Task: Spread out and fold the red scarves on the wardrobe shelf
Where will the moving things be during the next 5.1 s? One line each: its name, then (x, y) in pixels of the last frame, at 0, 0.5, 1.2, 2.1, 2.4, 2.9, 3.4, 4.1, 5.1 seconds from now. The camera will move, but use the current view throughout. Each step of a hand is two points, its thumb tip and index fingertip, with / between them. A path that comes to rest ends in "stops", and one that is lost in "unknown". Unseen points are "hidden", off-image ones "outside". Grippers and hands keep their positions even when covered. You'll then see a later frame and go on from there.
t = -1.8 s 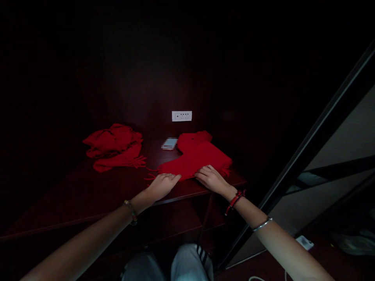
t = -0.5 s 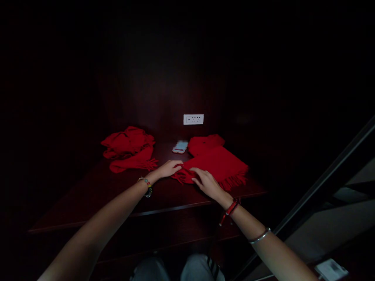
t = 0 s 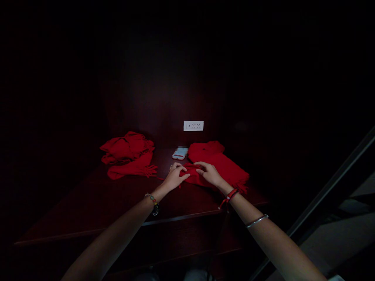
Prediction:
red fringed scarf: (214, 169) (216, 170) (216, 169) (211, 172) (211, 170) (209, 174) (212, 172) (209, 177) (209, 175)
left hand: (189, 175)/(187, 173) (188, 172)/(188, 171) (188, 186)/(189, 177) (181, 170)/(182, 171) (180, 171)/(181, 170) (168, 174)/(164, 176) (182, 192)/(177, 174) (154, 189)/(160, 187) (158, 199)/(159, 201)
right hand: (197, 170)/(193, 165) (196, 171)/(194, 165) (195, 180)/(190, 176) (193, 183)/(190, 184) (195, 178)/(192, 179) (185, 201)/(183, 200) (187, 177)/(188, 184) (186, 202)/(180, 197) (185, 192)/(183, 183)

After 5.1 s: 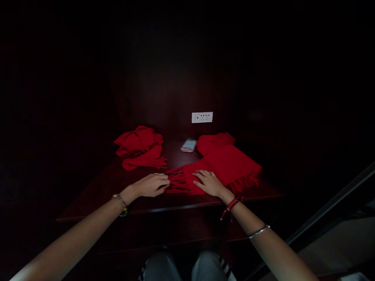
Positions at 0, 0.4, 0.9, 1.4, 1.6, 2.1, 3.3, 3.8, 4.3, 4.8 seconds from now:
left hand: (168, 187)/(169, 189) (184, 185)/(189, 184) (184, 184)/(189, 182) (181, 181)/(184, 180) (182, 182)/(185, 183) (177, 174)/(181, 174) (177, 187)/(172, 193) (176, 182)/(181, 173) (176, 173)/(181, 168) (184, 170)/(188, 167)
right hand: (194, 182)/(192, 174) (194, 181)/(192, 174) (194, 180)/(192, 174) (195, 180)/(193, 174) (195, 180)/(193, 174) (196, 180)/(193, 174) (196, 179)/(194, 174) (196, 179)/(194, 174) (188, 189)/(185, 178) unknown

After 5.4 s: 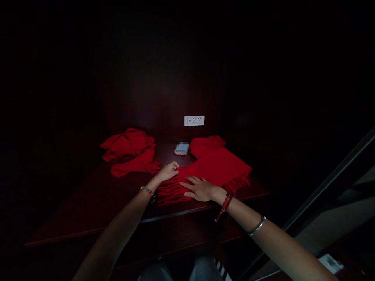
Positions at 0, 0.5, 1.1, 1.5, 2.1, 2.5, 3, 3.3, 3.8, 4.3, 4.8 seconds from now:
left hand: (177, 172)/(179, 169) (180, 184)/(182, 185) (180, 181)/(183, 181) (181, 177)/(184, 179) (184, 193)/(182, 190) (182, 189)/(183, 190) (178, 171)/(180, 173) (186, 189)/(190, 188) (184, 182)/(183, 183) (182, 180)/(182, 180) (177, 176)/(178, 180)
right hand: (184, 194)/(182, 183) (191, 190)/(188, 180) (191, 190)/(187, 183) (192, 196)/(188, 193) (194, 199)/(190, 195) (193, 200)/(189, 194) (191, 174)/(191, 178) (187, 164)/(187, 168) (185, 164)/(186, 167) (191, 156)/(190, 158) (193, 154)/(192, 156)

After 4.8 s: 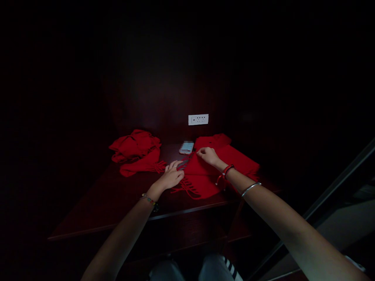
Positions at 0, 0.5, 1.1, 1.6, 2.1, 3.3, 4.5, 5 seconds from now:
left hand: (183, 175)/(184, 178) (175, 167)/(177, 165) (183, 179)/(186, 178) (181, 190)/(182, 192) (167, 188)/(167, 191) (156, 179)/(156, 182) (184, 170)/(184, 169) (183, 171)/(185, 169)
right hand: (198, 153)/(197, 155) (195, 161)/(194, 163) (200, 192)/(194, 190) (204, 190)/(198, 188) (199, 186)/(194, 179) (200, 185)/(195, 179) (199, 188)/(192, 184) (197, 189)/(191, 183)

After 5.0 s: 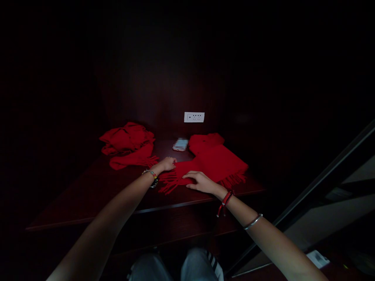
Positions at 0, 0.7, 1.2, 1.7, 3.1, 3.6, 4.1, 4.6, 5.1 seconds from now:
red fringed scarf: (206, 165) (211, 159) (220, 162) (219, 157) hidden (224, 154) (232, 141) (171, 142) (157, 167)
left hand: (175, 167)/(177, 166) (183, 149)/(186, 148) (222, 141)/(221, 143) (204, 154)/(203, 154) (200, 152)/(203, 158) (201, 152)/(204, 158) (193, 149)/(198, 154) (149, 144)/(160, 148) (138, 154)/(137, 150)
right hand: (187, 185)/(181, 179) (205, 166)/(201, 166) (250, 162)/(242, 158) (206, 170)/(212, 159) unknown

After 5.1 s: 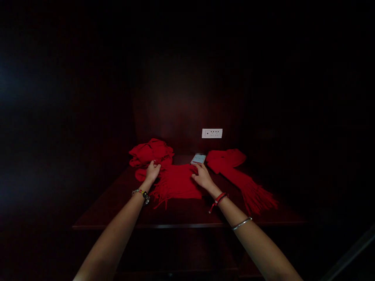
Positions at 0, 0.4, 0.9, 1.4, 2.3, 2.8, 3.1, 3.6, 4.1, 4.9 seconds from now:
red fringed scarf: (177, 181) (179, 185) (185, 180) (193, 182) (174, 193) (178, 193) (173, 189) stops
left hand: (160, 167)/(160, 163) (156, 168)/(158, 160) (171, 169)/(170, 159) (178, 178)/(179, 171) (151, 187)/(156, 178) (185, 184)/(180, 175) (181, 181)/(176, 173) stops
right hand: (192, 176)/(191, 166) (170, 181)/(171, 180) (208, 161)/(209, 160) (227, 169)/(227, 163) unknown

